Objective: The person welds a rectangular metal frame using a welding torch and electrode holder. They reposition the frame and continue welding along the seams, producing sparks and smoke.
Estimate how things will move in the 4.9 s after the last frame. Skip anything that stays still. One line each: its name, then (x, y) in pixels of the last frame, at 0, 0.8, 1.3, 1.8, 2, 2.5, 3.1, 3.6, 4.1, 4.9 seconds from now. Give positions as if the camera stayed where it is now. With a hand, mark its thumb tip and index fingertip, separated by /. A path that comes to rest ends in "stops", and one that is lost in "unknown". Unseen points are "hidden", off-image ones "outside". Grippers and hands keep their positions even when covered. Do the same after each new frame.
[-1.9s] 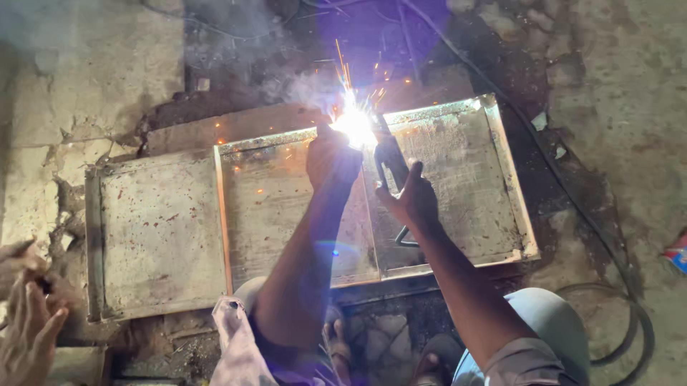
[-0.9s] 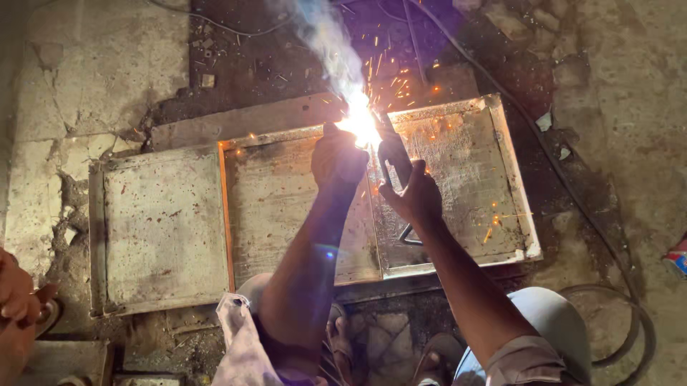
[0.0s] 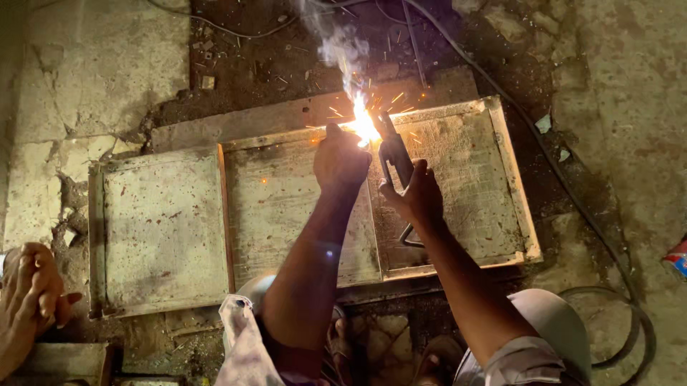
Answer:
left hand: (364, 152)/(362, 140) (364, 153)/(356, 144) (363, 151)/(350, 141) (358, 147)/(338, 136) (359, 148)/(341, 138) (364, 153)/(342, 134) (353, 151)/(345, 148) (352, 149)/(342, 144) (355, 147)/(340, 143) (362, 150)/(334, 136)
right hand: (381, 187)/(414, 164) (381, 186)/(416, 162) (381, 185)/(417, 160) (382, 184)/(416, 163) (381, 185)/(416, 165) (381, 166)/(423, 149) (374, 167)/(415, 151) (375, 170)/(415, 152) (375, 169)/(414, 151) (379, 159)/(406, 169)

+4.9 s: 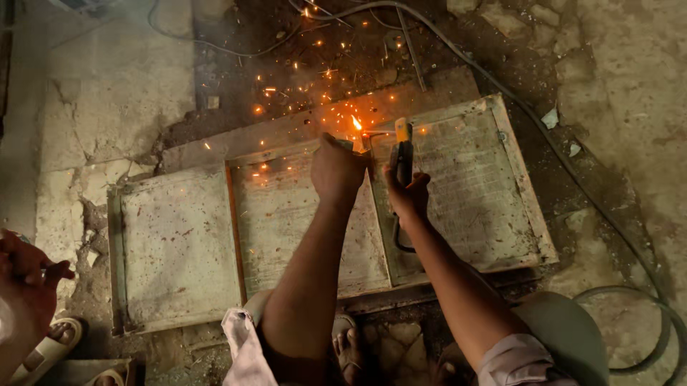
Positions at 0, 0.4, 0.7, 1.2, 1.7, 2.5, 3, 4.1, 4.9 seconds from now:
black and yellow electrode holder: (404, 153) (403, 172) (400, 171) (397, 172) (397, 169) (399, 168) (411, 140) (410, 173) (415, 176)
metal pliers: (348, 145) (347, 148) (345, 156) (346, 166) (348, 169) (352, 169) (355, 167) (351, 171) (351, 192)
left hand: (363, 158)/(335, 146) (358, 157)/(335, 149) (353, 166)/(338, 153) (349, 167)/(334, 155) (354, 176)/(340, 164) (360, 176)/(346, 163) (362, 176)/(341, 161) (354, 177)/(340, 169) (359, 200)/(338, 189)
right hand: (383, 165)/(411, 173) (406, 157)/(395, 165) (404, 151)/(390, 165) (400, 148)/(388, 161) (399, 149)/(388, 160) (400, 146)/(386, 160) (397, 156)/(410, 166) (399, 181)/(412, 186) (401, 188)/(435, 190)

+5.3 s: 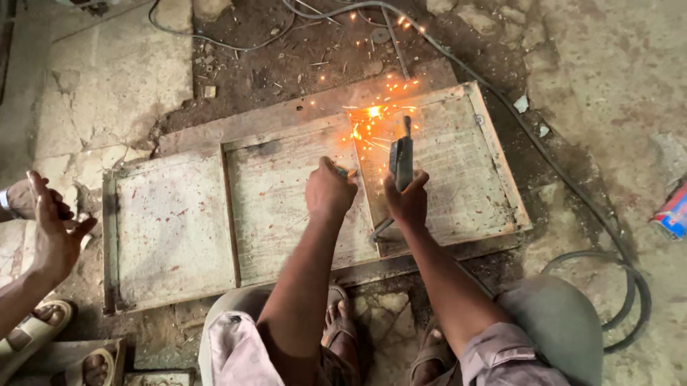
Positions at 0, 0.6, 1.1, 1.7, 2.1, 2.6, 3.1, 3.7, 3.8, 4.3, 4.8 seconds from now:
black and yellow electrode holder: (403, 155) (404, 162) (397, 167) (392, 163) (395, 158) (383, 167) (397, 168) (392, 162) (396, 161) (390, 174) (393, 164)
left hand: (351, 185)/(331, 168) (348, 178)/(328, 168) (348, 179)/(329, 166) (351, 180)/(337, 173) (362, 178)/(343, 166) (366, 188)/(339, 179) (356, 190)/(334, 180) stops
right hand: (385, 173)/(416, 169) (394, 161)/(403, 180) (385, 169)/(406, 180) (376, 171)/(405, 174) (383, 171)/(408, 176) (370, 189)/(397, 179) (389, 168)/(395, 181) (380, 165)/(412, 169) (383, 166)/(412, 171) (378, 180)/(384, 193) (381, 175)/(419, 169)

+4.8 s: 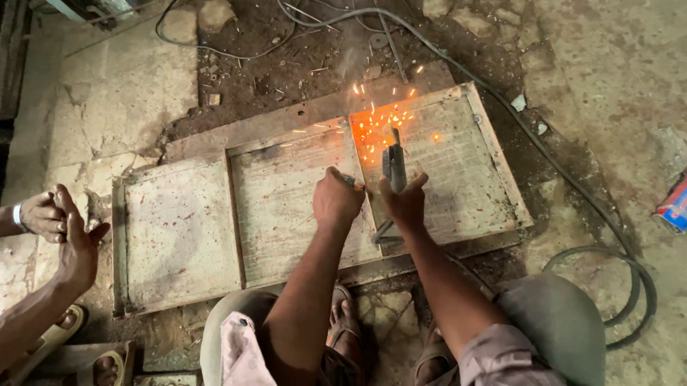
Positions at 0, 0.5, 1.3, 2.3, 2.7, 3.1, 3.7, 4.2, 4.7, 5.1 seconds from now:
black and yellow electrode holder: (394, 165) (392, 170) (390, 168) (387, 168) (391, 169) (392, 170) (390, 167) (395, 165) (391, 166) (404, 185)
right hand: (382, 176)/(419, 169) (377, 181)/(408, 179) (375, 187)/(420, 174) (374, 185)/(404, 178) (380, 179)/(402, 182) (382, 179)/(404, 180) (379, 178)/(409, 171) (383, 176)/(404, 179) (379, 176)/(404, 177) (392, 199)/(417, 204)

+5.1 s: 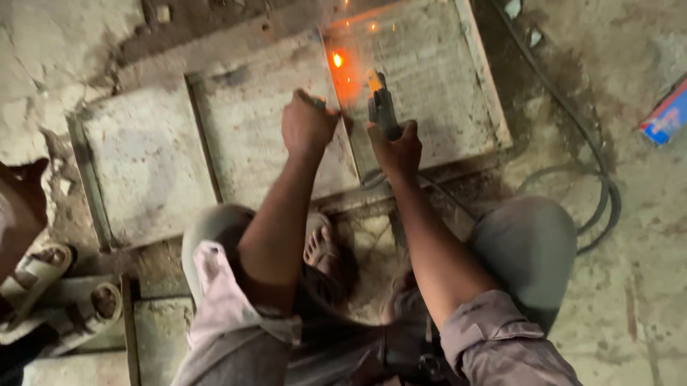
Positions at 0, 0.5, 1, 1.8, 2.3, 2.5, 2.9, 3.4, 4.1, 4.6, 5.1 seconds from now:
black and yellow electrode holder: (382, 107) (382, 123) (381, 126) (383, 133) (378, 133) (378, 130) (377, 129) (379, 128) (383, 125) (383, 129) (380, 132)
metal pliers: (319, 104) (311, 106) (314, 119) (312, 119) (312, 121) (312, 123) (314, 123) (315, 119) stops
left hand: (340, 110)/(308, 101) (336, 110)/(303, 106) (326, 122)/(305, 116) (321, 116)/(310, 115) (331, 113)/(324, 115) (338, 118)/(326, 111) (334, 119)/(324, 109) (333, 122)/(323, 130) (322, 119)/(310, 114) (329, 119)/(315, 118) (331, 118)/(324, 122)
right hand: (369, 123)/(396, 128) (368, 132)/(398, 133) (366, 136)/(405, 124) (375, 134)/(399, 144) (356, 139)/(409, 125) (361, 144)/(396, 136) (361, 141)/(403, 129) (363, 140)/(398, 130) (366, 135)/(408, 127) (369, 135)/(400, 132) (362, 145)/(402, 129)

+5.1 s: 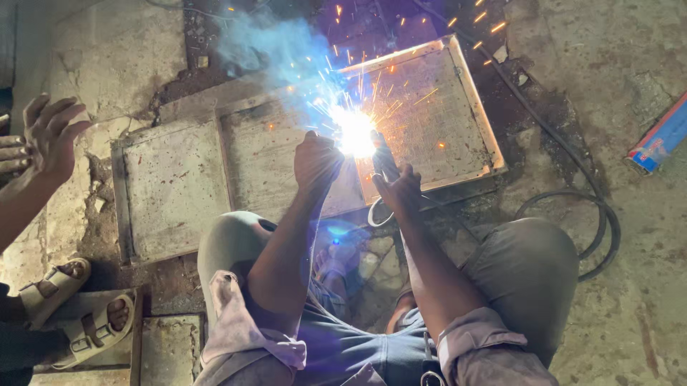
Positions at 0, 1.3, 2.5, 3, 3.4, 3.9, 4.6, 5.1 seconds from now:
black and yellow electrode holder: (384, 160) (394, 177) (386, 188) (382, 191) (381, 188) (385, 181) (384, 183) (381, 193)
left hand: (340, 144)/(333, 148) (337, 145)/(319, 137) (349, 149)/(323, 141) stops
right hand: (367, 170)/(405, 158) (375, 187)/(400, 196) (369, 201)/(415, 193) (365, 211)/(415, 191) (362, 210)/(413, 190) (366, 204)/(413, 192) (368, 212)/(415, 192) (363, 216)/(412, 197)

